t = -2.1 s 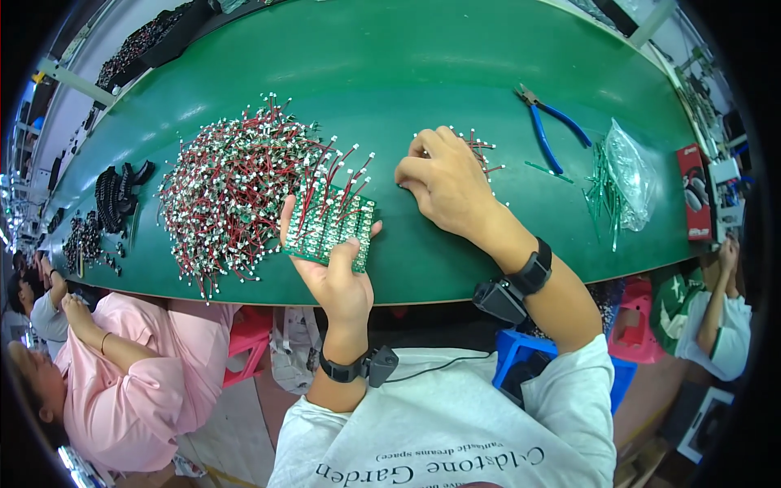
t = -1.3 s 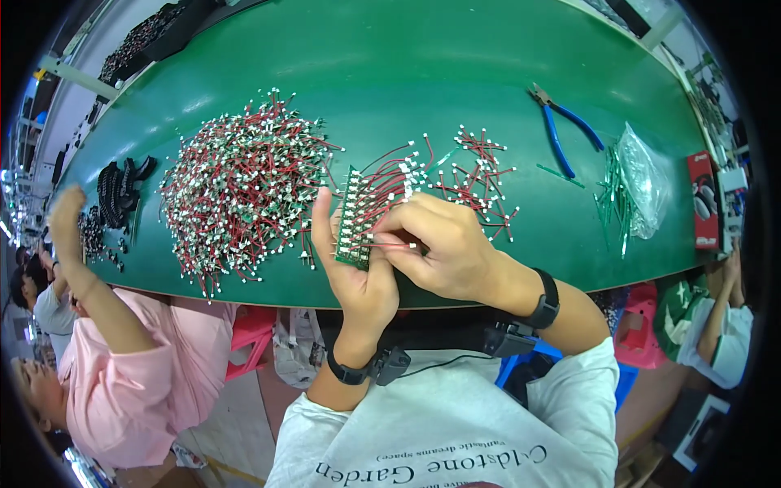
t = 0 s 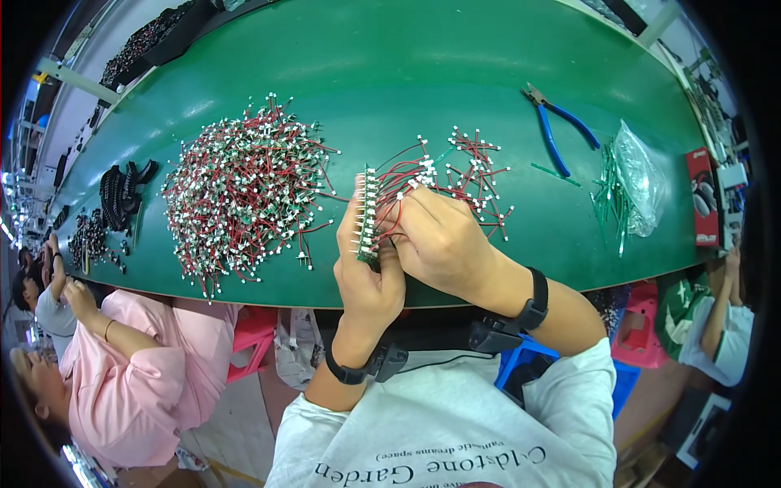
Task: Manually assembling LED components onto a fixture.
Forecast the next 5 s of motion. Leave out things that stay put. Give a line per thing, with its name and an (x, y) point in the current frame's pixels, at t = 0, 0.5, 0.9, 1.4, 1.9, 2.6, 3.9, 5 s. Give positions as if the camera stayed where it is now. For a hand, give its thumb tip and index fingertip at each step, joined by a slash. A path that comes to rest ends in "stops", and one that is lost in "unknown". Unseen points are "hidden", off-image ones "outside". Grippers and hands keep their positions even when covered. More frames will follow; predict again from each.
green circuit board panel: (369, 217) (348, 225) (352, 228) (364, 221) (373, 222) (373, 219) (364, 216) (335, 224)
red wire with white connectors: (389, 228) (377, 240) (388, 244) (388, 240) hidden hidden hidden hidden
left hand: (382, 241)/(357, 195) (360, 236)/(327, 202) (373, 231)/(334, 205) (378, 230)/(345, 195) (378, 237)/(362, 193) (386, 232)/(365, 189) (391, 228)/(381, 211) (351, 226)/(337, 206)
right hand: (402, 226)/(401, 224) (401, 233)/(401, 215) (396, 259)/(386, 259) (400, 250)/(391, 248) (389, 251)/(385, 244) (400, 268)/(391, 263) (384, 235)/(387, 229) (423, 171)/(417, 165)

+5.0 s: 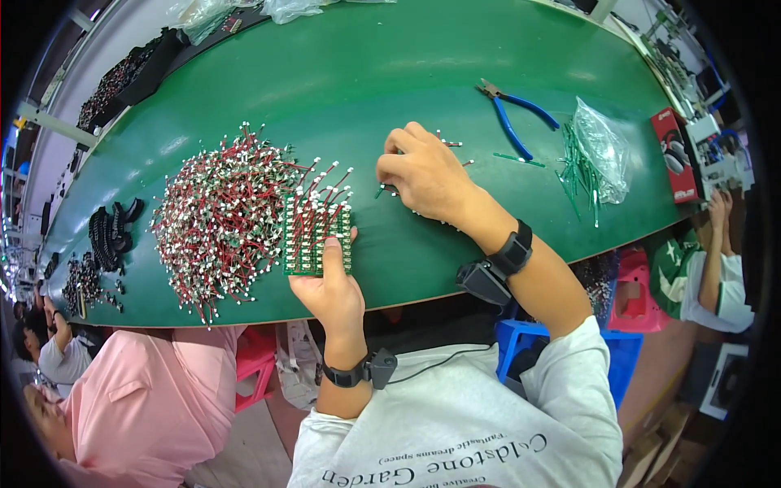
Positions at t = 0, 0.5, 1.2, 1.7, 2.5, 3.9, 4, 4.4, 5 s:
green circuit board panel: (317, 237) (318, 236) (332, 230) (334, 229) (343, 225) (322, 233) (320, 236) (322, 235) (330, 229)
red wire with white connectors: hidden (377, 196) (355, 222) (355, 228) hidden hidden hidden hidden hidden
red wire with white connectors: hidden hidden hidden hidden hidden hidden hidden (390, 188) (369, 261)
left hand: (332, 237)/(317, 220) (334, 237)/(318, 220) (359, 235)/(318, 208) (367, 235)/(318, 201) (365, 238)/(331, 203) (335, 232)/(324, 218) (335, 234)/(324, 217) (338, 234)/(325, 220) (349, 231)/(315, 209)
right hand: (392, 178)/(386, 173) (382, 186)/(375, 186) (357, 248)/(354, 242) (360, 251)/(356, 246) (360, 253)/(361, 245) (410, 190)/(408, 180) (403, 196)/(404, 190) (400, 184)/(399, 180) (367, 264)/(360, 258)

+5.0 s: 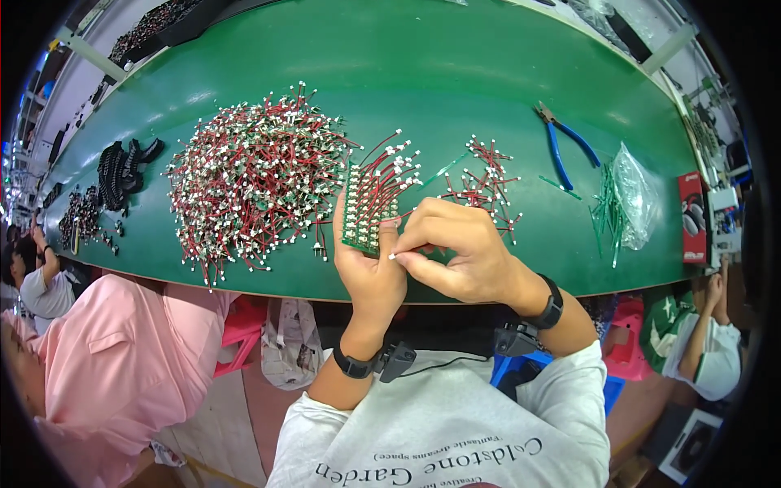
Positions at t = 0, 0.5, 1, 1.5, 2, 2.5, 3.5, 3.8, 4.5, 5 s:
green circuit board panel: (367, 211) (379, 211) (380, 211) (379, 213) (358, 216) (355, 212) (358, 226) (361, 225) (368, 226) (347, 228)
left hand: (388, 218)/(355, 188) (405, 229)/(367, 185) (407, 229)/(370, 186) (405, 226)/(367, 190) (369, 222)/(352, 193) (361, 231)/(346, 190) (369, 239)/(345, 191) (375, 240)/(346, 188) (390, 243)/(345, 184) (356, 243)/(333, 199)
right hand: (408, 255)/(403, 248) (399, 251)/(401, 246) (401, 249)/(402, 248) (399, 248)/(402, 244) (442, 148)/(436, 134) (449, 181)/(451, 177) (407, 209)/(409, 201) (405, 216)/(415, 206) (417, 214)/(415, 203) (474, 155)/(477, 151)

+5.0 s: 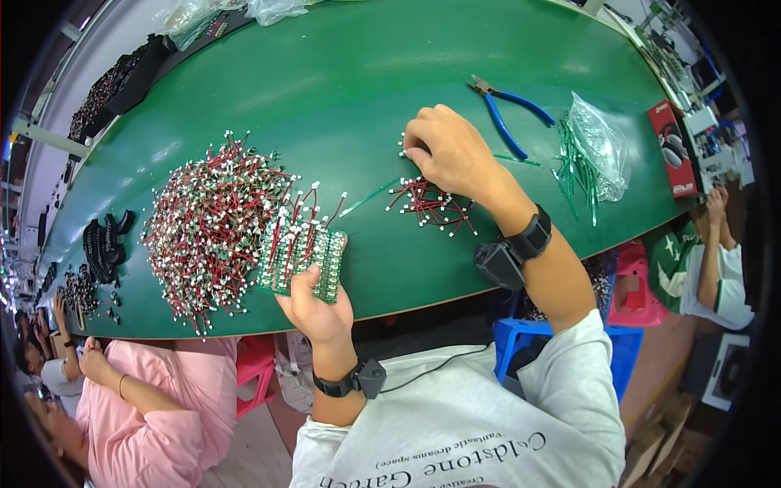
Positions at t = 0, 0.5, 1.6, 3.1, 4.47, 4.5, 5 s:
red wire with white connectors: (404, 146) (382, 177) (349, 212) hidden hidden hidden hidden
left hand: (313, 270)/(283, 234) (313, 269)/(283, 233) (326, 269)/(283, 227) (337, 264)/(277, 223) (321, 274)/(277, 234) stops
right hand: (413, 151)/(415, 146) (384, 176)/(386, 170) (354, 229)/(354, 221) (356, 239)/(352, 229) (384, 174)/(383, 167) (386, 173)/(385, 168) (360, 226)/(356, 221)

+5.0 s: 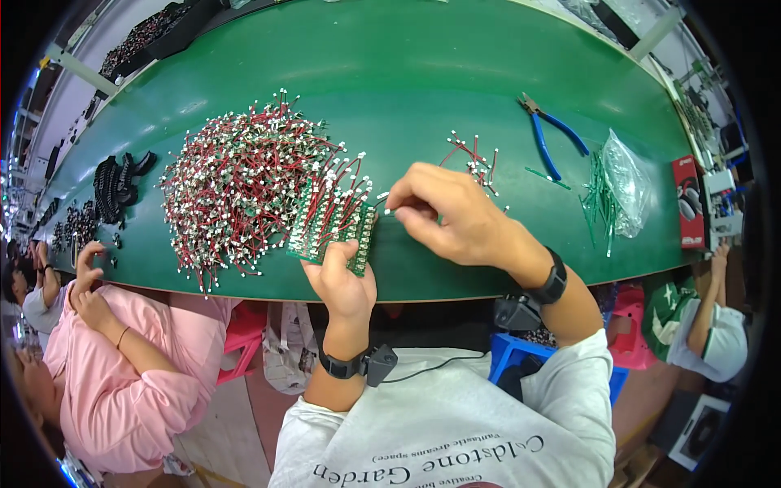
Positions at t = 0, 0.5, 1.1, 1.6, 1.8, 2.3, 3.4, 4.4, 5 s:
green circuit board panel: (332, 228) (338, 226) (340, 226) (356, 225) (354, 227) (346, 227) (332, 232) (334, 229) (347, 223)
red wire with white connectors: (397, 209) (380, 201) (383, 209) hidden hidden hidden hidden hidden hidden
left hand: (351, 246)/(323, 204) (360, 248)/(321, 194) (364, 246)/(316, 192) (379, 246)/(328, 189) (379, 248)/(327, 191) (371, 247)/(319, 192) (352, 252)/(319, 203) (353, 251)/(324, 205) (367, 244)/(314, 189)
right hand: (404, 208)/(401, 201) (382, 213)/(391, 206) (383, 220)/(388, 209) (390, 228)/(392, 219) (388, 230)/(392, 221) (388, 225)/(388, 207) (440, 165)/(436, 156) (388, 220)/(390, 212) (390, 227)/(392, 211)

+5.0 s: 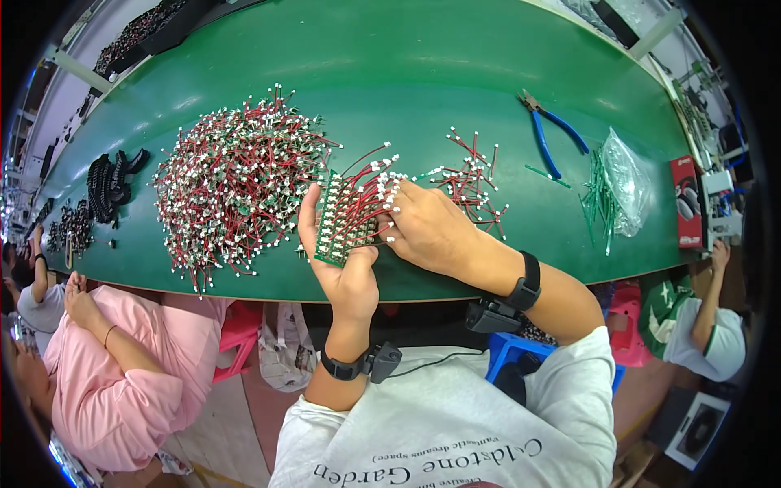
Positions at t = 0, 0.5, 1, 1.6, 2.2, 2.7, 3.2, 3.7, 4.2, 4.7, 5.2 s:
red wire with white connectors: hidden hidden hidden (449, 134) (382, 221) hidden hidden hidden hidden hidden hidden
red wire with white connectors: hidden hidden hidden hidden (466, 138) (466, 138) (466, 138) (466, 138) (443, 161) (413, 193) (384, 198)
left hand: (364, 243)/(309, 186) (364, 241)/(304, 181) (357, 247)/(303, 188) (346, 253)/(312, 202) (354, 251)/(311, 194) (362, 243)/(314, 186) (367, 239)/(324, 183) (363, 243)/(321, 190) (358, 249)/(337, 208) (352, 246)/(322, 197) (358, 247)/(323, 198)
right hand: (386, 225)/(388, 209) (392, 217)/(387, 204) (390, 207)/(387, 192) (452, 138)/(455, 134) (387, 230)/(387, 219) (382, 221)/(383, 204) (389, 223)/(391, 212) (386, 214)/(386, 204) (447, 130)/(451, 125) (410, 196)/(402, 189) (385, 220)/(383, 212)

